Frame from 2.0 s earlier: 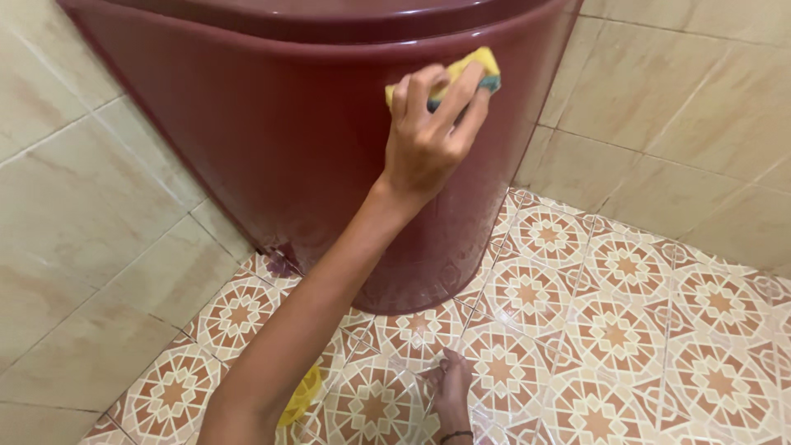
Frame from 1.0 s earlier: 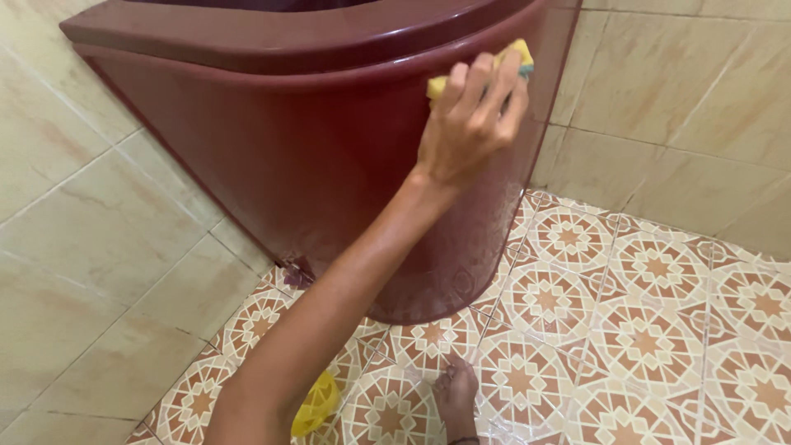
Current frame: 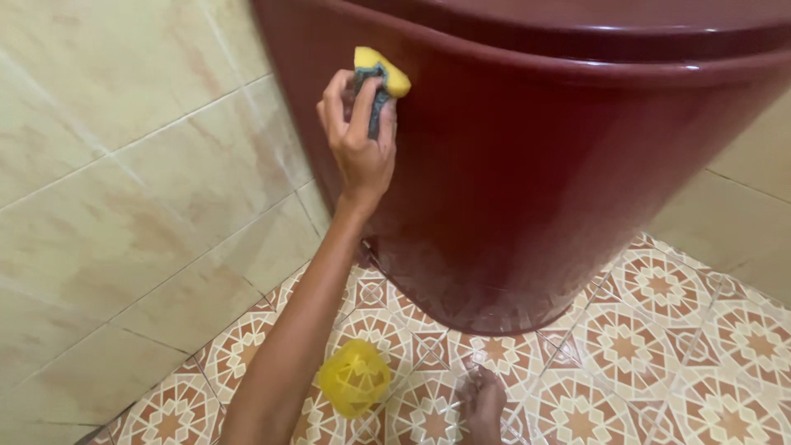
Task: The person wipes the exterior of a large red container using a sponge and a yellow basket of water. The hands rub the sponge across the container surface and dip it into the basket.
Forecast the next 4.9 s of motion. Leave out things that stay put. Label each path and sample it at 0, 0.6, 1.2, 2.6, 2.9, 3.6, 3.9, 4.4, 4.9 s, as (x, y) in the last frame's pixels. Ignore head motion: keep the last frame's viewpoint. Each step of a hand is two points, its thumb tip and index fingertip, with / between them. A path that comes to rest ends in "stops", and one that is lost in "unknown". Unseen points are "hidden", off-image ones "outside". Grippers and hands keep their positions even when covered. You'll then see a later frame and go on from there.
yellow and green sponge: (378, 87) (410, 110) (476, 132) (521, 150) (510, 176) (556, 152) (540, 188) (455, 110) (452, 168)
left hand: (392, 100)/(384, 79) (422, 135)/(407, 100) (459, 130)/(460, 111) (484, 162)/(501, 130) (482, 187)/(498, 159) (521, 177)/(541, 140) (512, 207)/(526, 179) (434, 130)/(438, 93) (438, 190)/(447, 157)
right hand: (481, 369)/(479, 374) (445, 321)/(453, 329) (467, 155)/(469, 116) (536, 168)/(518, 144) (530, 196)/(509, 176) (576, 167)/(566, 156) (550, 205)/(543, 195) (469, 134)/(458, 109) (470, 196)/(456, 173)

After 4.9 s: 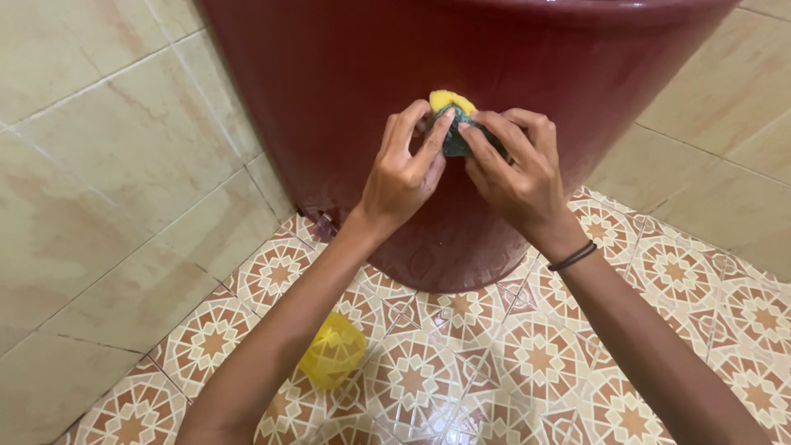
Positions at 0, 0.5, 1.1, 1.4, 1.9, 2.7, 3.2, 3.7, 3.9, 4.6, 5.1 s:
yellow and green sponge: (455, 121) (447, 37) (418, 100) (419, 11) (367, 70) (356, 7) (358, 63) (374, 71) (378, 59) (347, 31) outside
left hand: (436, 147)/(453, 108) (427, 65)/(441, 14) (405, 126)/(413, 90) (413, 50)/outside (370, 102)/(362, 69) (377, 51)/(365, 5) (351, 95)/(343, 59) (359, 104)/(338, 57) (374, 95)/(363, 46) (338, 66)/outside (304, 48)/(271, 1)
right hand: (473, 149)/(465, 124) (462, 73)/(444, 49) (431, 127)/(418, 113) (427, 40)/(413, 11) (378, 95)/(371, 75) (355, 18)/outside (367, 97)/(354, 79) (385, 96)/(381, 78) (390, 89)/(385, 67) (363, 65)/(344, 46) (332, 34)/(318, 11)

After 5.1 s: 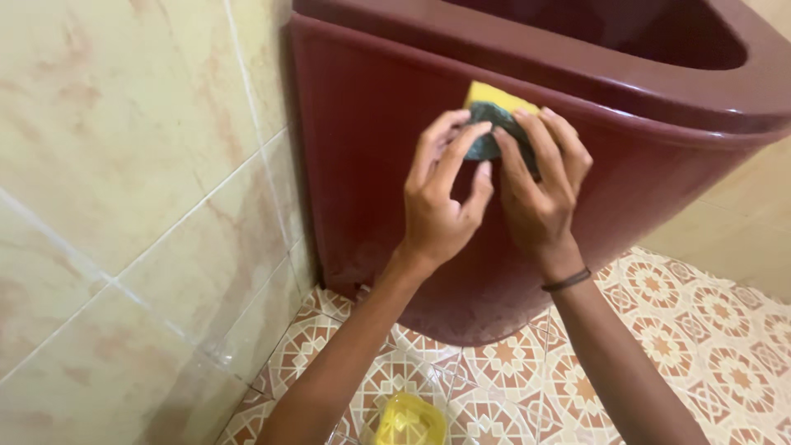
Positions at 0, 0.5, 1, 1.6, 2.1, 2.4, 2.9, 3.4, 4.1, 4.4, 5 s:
yellow and green sponge: (499, 120) (478, 116) (447, 165) (432, 107) (406, 121) (420, 65) (355, 135) (362, 31) (351, 129) (354, 50) (353, 68)
left hand: (490, 166)/(482, 130) (462, 176)/(479, 120) (434, 206)/(444, 165) (429, 163)/(428, 123) (403, 176)/(399, 133) (430, 130)/(430, 80) (387, 184)/(364, 150) (376, 103)/(362, 47) (371, 188)/(356, 140) (366, 133)/(352, 77) (349, 134)/(342, 81)
right hand: (504, 147)/(503, 130) (490, 148)/(486, 133) (464, 189)/(453, 175) (443, 139)/(441, 125) (421, 153)/(417, 145) (427, 87)/(425, 64) (367, 162)/(361, 141) (375, 70)/(370, 44) (362, 165)/(355, 141) (370, 98)/(360, 67) (357, 104)/(345, 73)

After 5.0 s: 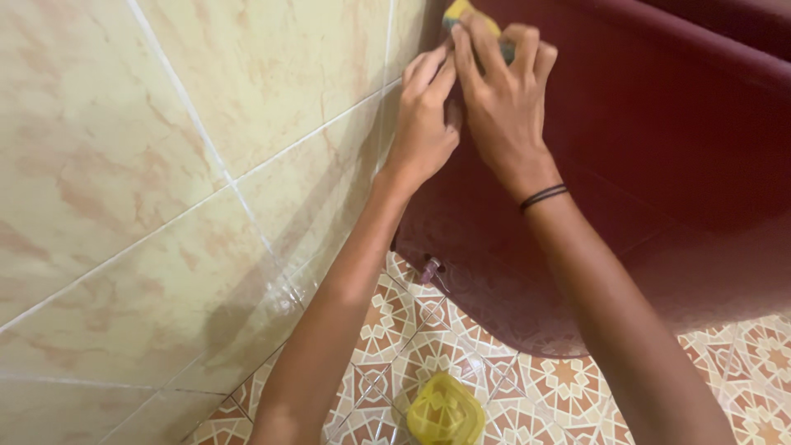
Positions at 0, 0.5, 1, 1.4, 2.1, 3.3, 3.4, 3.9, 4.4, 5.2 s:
yellow and green sponge: (475, 27) (448, 137) (461, 125) (514, 86) (477, 182) (508, 220) (516, 219) (647, 154) (566, 230) (726, 185)
left hand: (451, 98)/(460, 40) (428, 172)/(443, 152) (451, 161)/(458, 134) (496, 146)/(512, 96) (468, 230)/(475, 194) (485, 261)/(504, 239) (494, 258)/(512, 236) (609, 194)/(654, 162) (545, 271)/(562, 242) (658, 234)/(726, 204)
right hand: (469, 66)/(466, 30) (450, 169)/(442, 136) (460, 155)/(453, 126) (526, 112)/(520, 87) (490, 214)/(482, 183) (522, 244)/(519, 223) (527, 245)/(522, 226) (664, 187)/(668, 173) (576, 258)/(581, 241) (749, 215)/(756, 202)

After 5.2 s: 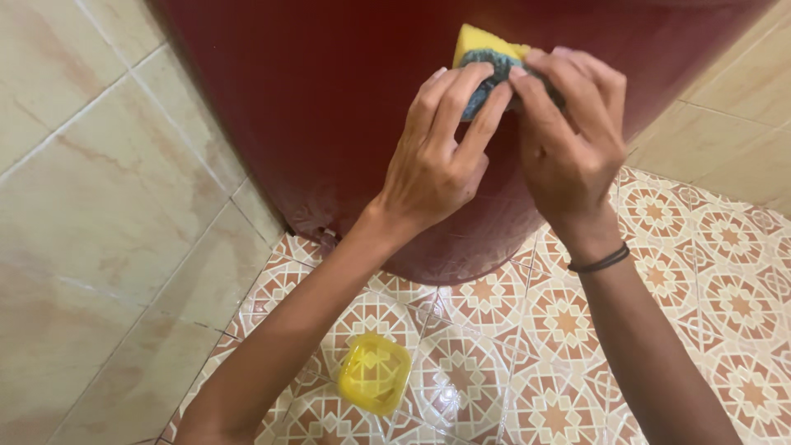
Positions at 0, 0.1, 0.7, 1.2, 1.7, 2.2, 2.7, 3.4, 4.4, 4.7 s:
yellow and green sponge: (497, 67) (493, 70) (468, 137) (457, 194) (608, 111) (551, 188) (554, 195) (608, 205) (570, 190) (537, 212)
left hand: (467, 138)/(501, 87) (468, 135)/(498, 90) (458, 187)/(472, 155) (445, 238)/(455, 208) (573, 168)/(604, 132) (540, 217)/(553, 199) (540, 227)/(554, 207) (593, 224)/(594, 214) (548, 203)/(557, 190) (525, 222)/(524, 220)
right hand: (523, 92)/(521, 76) (508, 93)/(508, 77) (485, 160)/(482, 145) (476, 224)/(472, 204) (623, 129)/(631, 114) (563, 195)/(569, 185) (561, 207)/(565, 199) (602, 206)/(617, 202) (574, 197)/(589, 188) (548, 221)/(558, 212)

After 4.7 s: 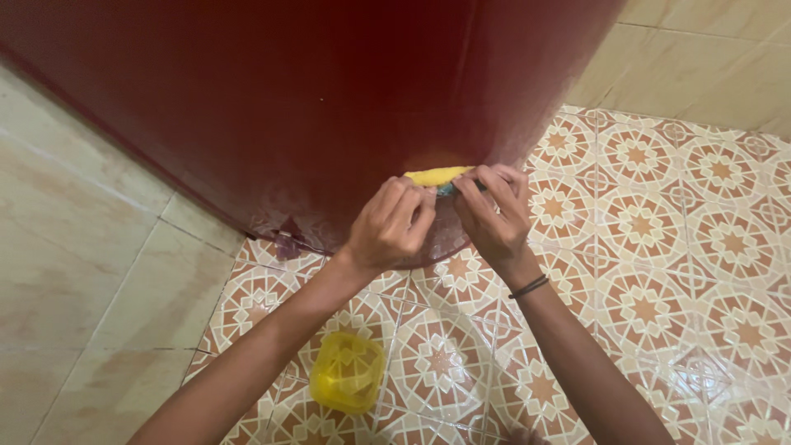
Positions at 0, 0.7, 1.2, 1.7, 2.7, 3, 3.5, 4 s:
yellow and green sponge: (440, 180) (433, 213) (428, 227) (429, 224) (395, 180) (390, 196) (390, 217) (329, 141)
left hand: (429, 194)/(426, 192) (417, 226)/(417, 227) (413, 239)/(412, 241) (406, 242)/(410, 237) (378, 191)/(377, 182) (375, 206)/(376, 197) (376, 228)/(380, 216) (309, 159)/(305, 149)
right hand: (459, 188)/(459, 177) (452, 224)/(450, 212) (447, 239)/(441, 225) (440, 237)/(435, 225) (418, 197)/(408, 192) (412, 214)/(399, 204) (408, 230)/(398, 222) (350, 169)/(344, 153)

